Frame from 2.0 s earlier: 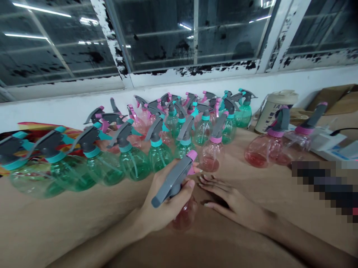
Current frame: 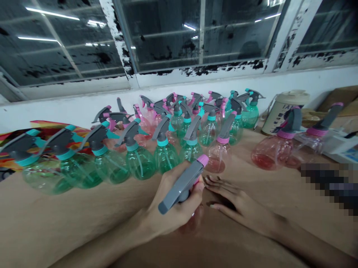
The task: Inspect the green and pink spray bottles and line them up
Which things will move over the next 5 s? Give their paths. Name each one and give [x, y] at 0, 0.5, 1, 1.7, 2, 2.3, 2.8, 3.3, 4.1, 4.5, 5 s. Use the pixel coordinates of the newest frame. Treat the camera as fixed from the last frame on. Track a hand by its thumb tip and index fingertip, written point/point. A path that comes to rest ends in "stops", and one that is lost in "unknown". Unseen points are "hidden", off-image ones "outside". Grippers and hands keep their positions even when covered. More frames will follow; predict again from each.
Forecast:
pink spray bottle with grey trigger head: [188, 203] [190, 200] [195, 203] [259, 155] [248, 146] stops
pink spray bottle with grey trigger head: [275, 145] [275, 145] [275, 145] [275, 145] [275, 145] [275, 145] [273, 143] [274, 185] [188, 216] [185, 217] [180, 210]
left hand: [198, 184]/[201, 187] [201, 183]/[200, 163] [212, 200]/[201, 163] [201, 202]/[207, 190] [200, 200]/[206, 189] [201, 199]/[205, 189] [200, 196]/[205, 187] [212, 203]/[214, 186] [205, 196]/[206, 182] [204, 196]/[204, 187] [196, 183]/[191, 195]
right hand: [215, 208]/[204, 185] [214, 219]/[204, 185] [179, 235]/[185, 196] [254, 164]/[258, 146] [244, 151]/[250, 138] [257, 148]/[262, 137] [276, 142]/[283, 136] [273, 200]/[282, 175] [210, 241]/[204, 191] [217, 216]/[208, 190] [215, 211]/[206, 189]

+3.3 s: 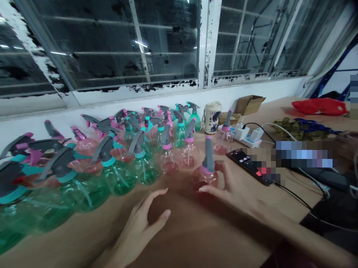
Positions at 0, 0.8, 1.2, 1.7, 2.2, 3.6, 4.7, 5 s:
pink spray bottle with grey trigger head: [207, 176] [137, 231] [132, 233] [127, 229] [127, 218] [127, 218] [127, 220] [124, 224]
left hand: [166, 209]/[167, 192] [146, 206]/[148, 193] [144, 206]/[146, 198] [138, 197]/[135, 210] [135, 194]/[137, 189] [135, 194]/[140, 185] [138, 192]/[140, 193] [137, 193]/[135, 202]
right hand: [204, 188]/[210, 167] [168, 246]/[160, 201] [175, 220]/[167, 198] [174, 216]/[165, 197] [177, 211]/[167, 192] stops

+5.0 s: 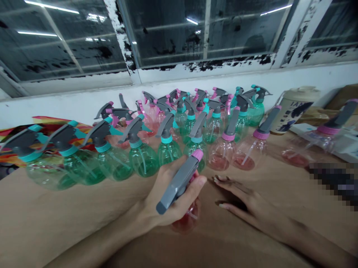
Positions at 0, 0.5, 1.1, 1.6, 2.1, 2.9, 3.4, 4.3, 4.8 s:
pink spray bottle with grey trigger head: [183, 202] [183, 197] [184, 197] [184, 200] [184, 198] [187, 201] [188, 202] [263, 208] [303, 156]
left hand: [201, 177]/[197, 185] [200, 180]/[202, 170] [203, 187]/[200, 172] [205, 185]/[200, 185] [203, 181]/[205, 164] unknown
right hand: [226, 206]/[216, 181] [225, 206]/[216, 181] [225, 205]/[216, 181] [225, 207]/[215, 183] [222, 204]/[213, 183] [223, 203]/[213, 182] [223, 206]/[214, 183] [257, 235]/[254, 201] [300, 166]/[304, 148]

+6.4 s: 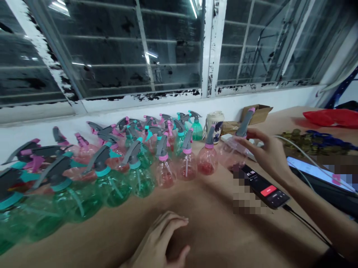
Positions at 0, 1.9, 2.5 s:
pink spray bottle with grey trigger head: [235, 145] [81, 263] [85, 256]
left hand: [178, 246]/[188, 224] [81, 238]/[88, 235] [86, 233]/[99, 218]
right hand: [237, 140]/[236, 136] [157, 240]/[148, 211] [157, 238]/[149, 211]

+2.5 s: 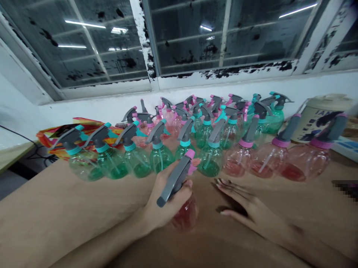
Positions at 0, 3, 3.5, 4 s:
left hand: [189, 182]/[196, 174] [190, 178]/[195, 176] [190, 179]/[193, 175] [191, 179]/[195, 167]

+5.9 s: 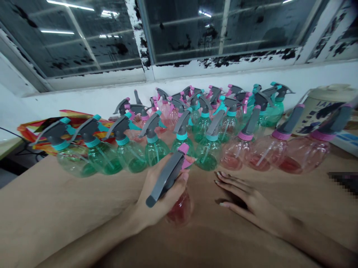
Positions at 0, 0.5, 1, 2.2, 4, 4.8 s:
pink spray bottle with grey trigger head: [175, 194] [175, 195] hidden outside hidden hidden
green spray bottle with grey trigger head: [72, 155] [72, 155] [72, 155] [72, 155] [72, 155] [39, 201]
right hand: [225, 205]/[216, 182] [225, 205]/[216, 181] [208, 218]/[202, 184] outside [177, 236]/[171, 217] [189, 242]/[183, 232]

